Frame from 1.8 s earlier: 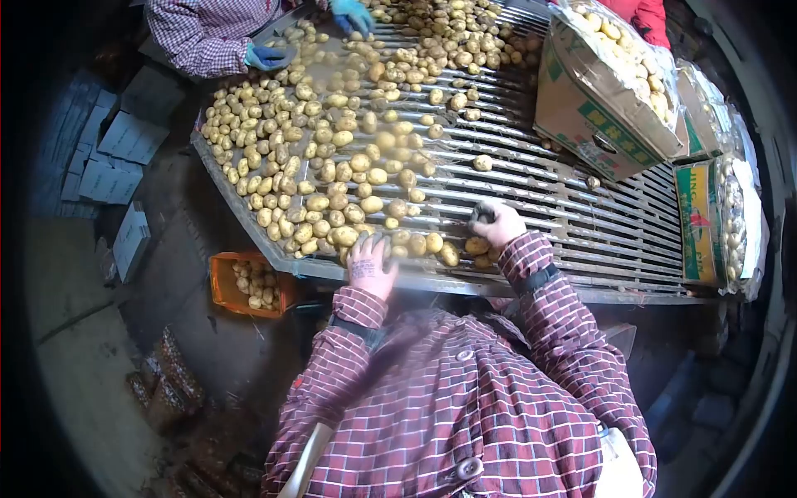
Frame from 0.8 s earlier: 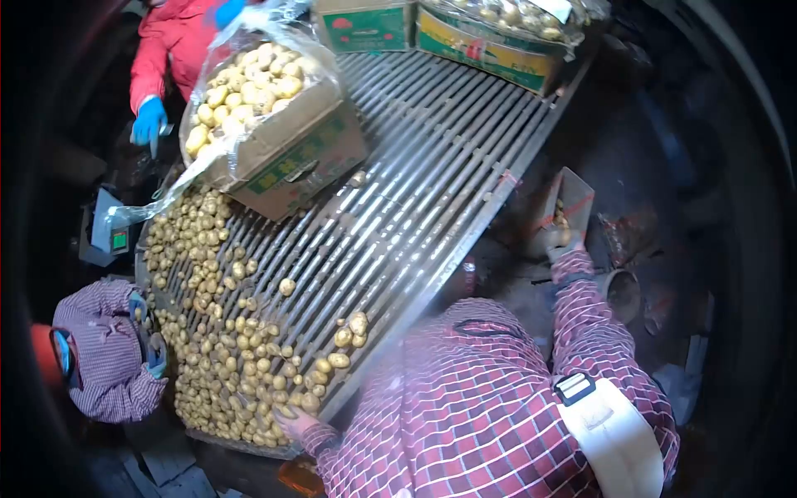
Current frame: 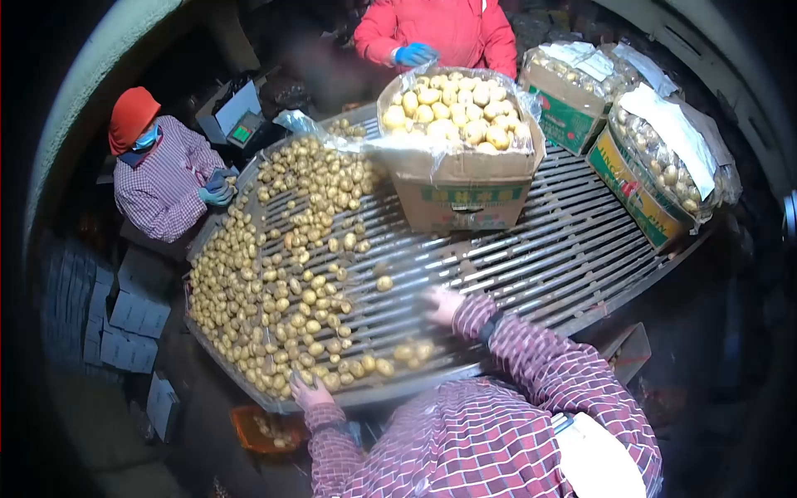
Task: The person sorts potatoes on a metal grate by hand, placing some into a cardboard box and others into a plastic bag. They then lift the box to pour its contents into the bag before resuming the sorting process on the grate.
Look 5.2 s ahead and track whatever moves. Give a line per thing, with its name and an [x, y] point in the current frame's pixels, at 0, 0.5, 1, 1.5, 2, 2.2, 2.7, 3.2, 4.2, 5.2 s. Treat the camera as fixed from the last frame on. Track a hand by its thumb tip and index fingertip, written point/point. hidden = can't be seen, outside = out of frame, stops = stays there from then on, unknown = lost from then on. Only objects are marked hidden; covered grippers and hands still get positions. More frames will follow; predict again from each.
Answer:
cardboard banana box with green print: [461, 159] [461, 159] [458, 142] [438, 148] [398, 147] [401, 158] [391, 165] [410, 160] [415, 153] [426, 25]
clear plastic liner bag: [448, 122] [448, 122] [457, 123] [433, 133] [389, 94] [377, 105] [347, 111] [365, 100] [320, 154] [485, 175]
left hand: [317, 378]/[293, 369] [412, 169]/[399, 133] [428, 177]/[413, 154] [394, 188]/[371, 178] [373, 252]/[351, 235] [381, 269]/[357, 251] [369, 271]/[353, 263] [400, 268]/[388, 261] [456, 260]/[460, 255] [442, 91]/[451, 99]
right hand: [424, 310]/[420, 296] [488, 175]/[493, 148] [552, 147]/[544, 139] [504, 169]/[490, 168] [494, 152]/[480, 154] [459, 176]/[443, 181] [450, 186]/[436, 192] [471, 179]/[457, 184] [477, 107]/[462, 111] [575, 178]/[579, 167]

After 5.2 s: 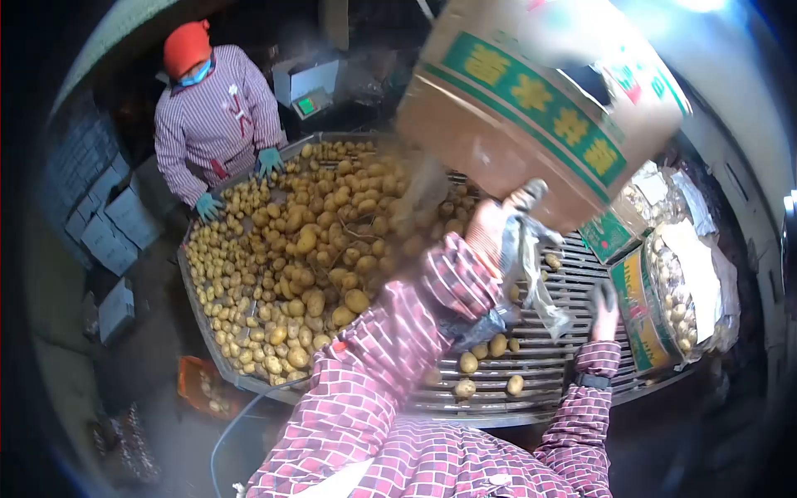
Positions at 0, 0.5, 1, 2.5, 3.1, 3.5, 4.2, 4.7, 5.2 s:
cardboard banana box with green print: [542, 106] [610, 100] [575, 144] [511, 114] [502, 120] [533, 125] [541, 102] stops
clear plastic liner bag: [529, 261] [614, 256] [529, 235] [546, 215] [536, 237] [618, 205] [578, 189] [549, 204] [596, 177]
left hand: [540, 183]/[539, 189] [621, 151]/[618, 177] [517, 164]/[512, 162] [528, 210]/[527, 212] [517, 207]/[504, 201] [580, 178]/[571, 183] [555, 178]/[550, 180] [556, 214]/[550, 216] [459, 139]/[487, 124]
right hand: [598, 290]/[604, 280] [526, 262]/[531, 244] [580, 206]/[586, 191] [569, 254]/[570, 247] [572, 251]/[573, 245] [658, 183]/[656, 181] [607, 201]/[602, 196] [529, 231]/[529, 224] [642, 162]/[636, 156]

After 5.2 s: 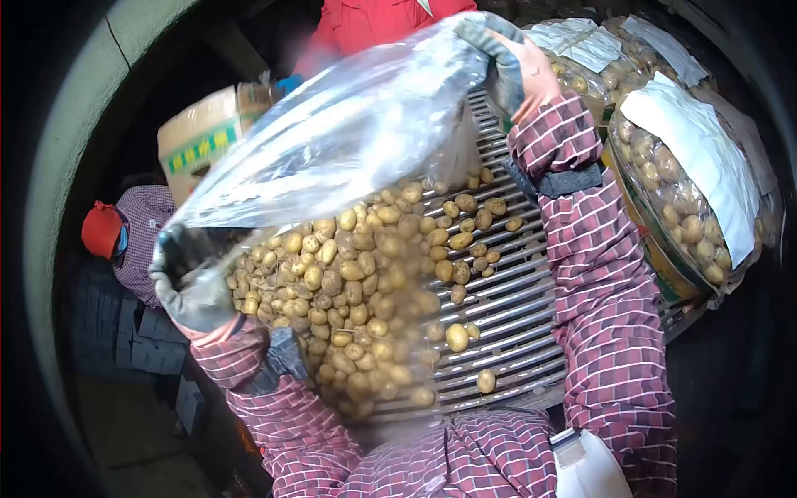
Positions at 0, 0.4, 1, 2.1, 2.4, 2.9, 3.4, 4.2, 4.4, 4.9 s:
clear plastic liner bag: [342, 143] [388, 256] [340, 229] [348, 247] [334, 245] [292, 204] [463, 324] [443, 110] [442, 130] [442, 130]
left hand: [157, 280]/[157, 253] [377, 228]/[362, 202] [278, 251]/[271, 238] [267, 289]/[275, 264] [239, 294]/[233, 272] [199, 318]/[189, 297] [437, 394]/[446, 371] [352, 433]/[345, 424] [344, 437]/[335, 430] [325, 388]/[316, 383]
right hand: [473, 29]/[459, 27] [348, 327]/[329, 287] [465, 187]/[462, 181] [451, 252]/[448, 227] [433, 202]/[433, 187] [386, 111]/[384, 107] [482, 328]/[486, 273] [446, 149]/[454, 101] [352, 307]/[354, 293] [391, 348]/[389, 336]

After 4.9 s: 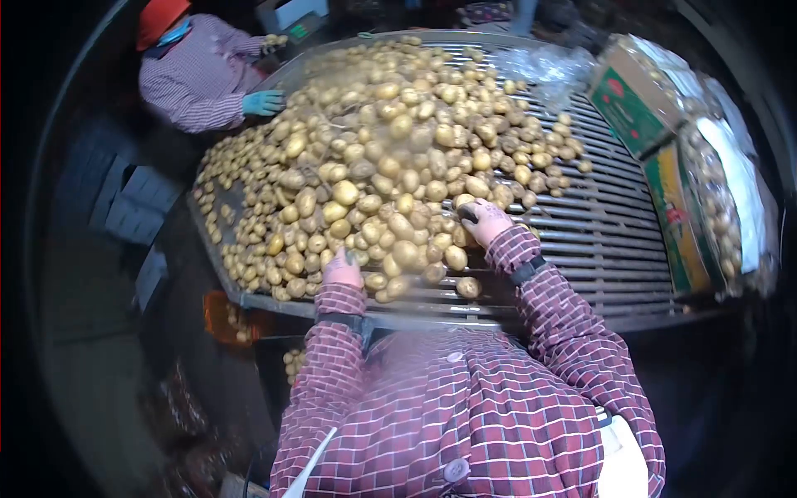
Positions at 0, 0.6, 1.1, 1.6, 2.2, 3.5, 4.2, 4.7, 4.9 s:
small yellowish potato: [464, 204] [439, 317] [629, 395] hidden hidden hidden hidden hidden hidden
round yellow potato: [521, 237] [521, 237] [521, 237] [522, 233] [662, 345] hidden hidden hidden hidden
left hand: [355, 255]/[343, 249] [442, 299]/[447, 302] [430, 281]/[437, 274] [338, 327]/[338, 330] [339, 284]/[335, 268] [330, 176]/[332, 131] [400, 139]/[412, 127] [419, 171]/[444, 149] [399, 182]/[416, 171]
right hand: [462, 221]/[462, 210] [427, 325]/[446, 296] [623, 382]/[634, 394] [513, 243]/[532, 217] [669, 341]/[675, 339] [353, 118]/[339, 108] [438, 136]/[436, 115] [526, 164]/[517, 135] [523, 169]/[516, 153]

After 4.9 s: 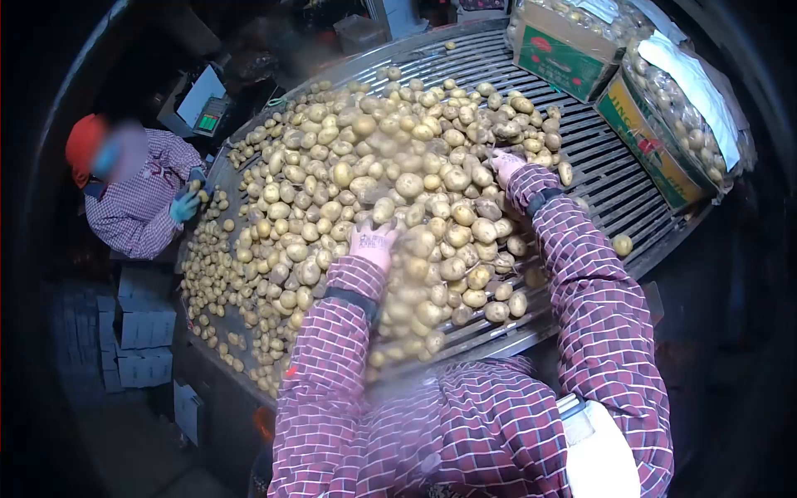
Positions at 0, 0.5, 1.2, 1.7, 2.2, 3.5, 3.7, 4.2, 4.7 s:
muddy brown potato: hidden hidden hidden hidden hidden [366, 309] [422, 321] [599, 314] hidden
left hand: [388, 249]/[398, 230] [417, 294]/[417, 267] [523, 201]/[520, 178] [392, 251]/[388, 248] [389, 320]/[376, 307] [379, 315]/[373, 296] [400, 325]/[412, 298] [607, 309]/[611, 302] [590, 334]/[593, 322]
right hand: [495, 176]/[482, 162] [438, 148]/[429, 136] [526, 170]/[516, 158] [544, 156]/[527, 148] [387, 265]/[375, 260] [500, 257]/[507, 248] [506, 255]/[504, 249] [583, 328]/[591, 296] [647, 318]/[659, 311]

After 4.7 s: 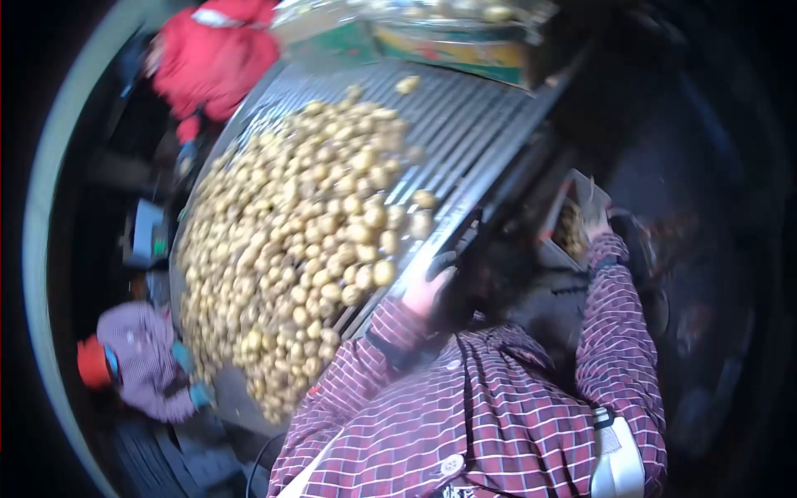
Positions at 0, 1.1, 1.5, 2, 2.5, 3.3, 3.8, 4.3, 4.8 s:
blemished yellow potato: hidden hidden hidden [257, 335] [279, 297] hidden hidden hidden hidden
left hand: [450, 275]/[452, 260] [271, 351]/[255, 337] [281, 327]/[278, 320] [264, 337]/[247, 334] [286, 325]/[251, 303] [315, 318]/[300, 304] stops
right hand: [586, 213]/[599, 196] [348, 221]/[344, 214] [367, 198]/[358, 191] [284, 303]/[278, 299] [282, 302]/[280, 292] [577, 169]/[593, 160] [381, 199]/[375, 199] [581, 178]/[599, 169] [320, 194]/[292, 178]

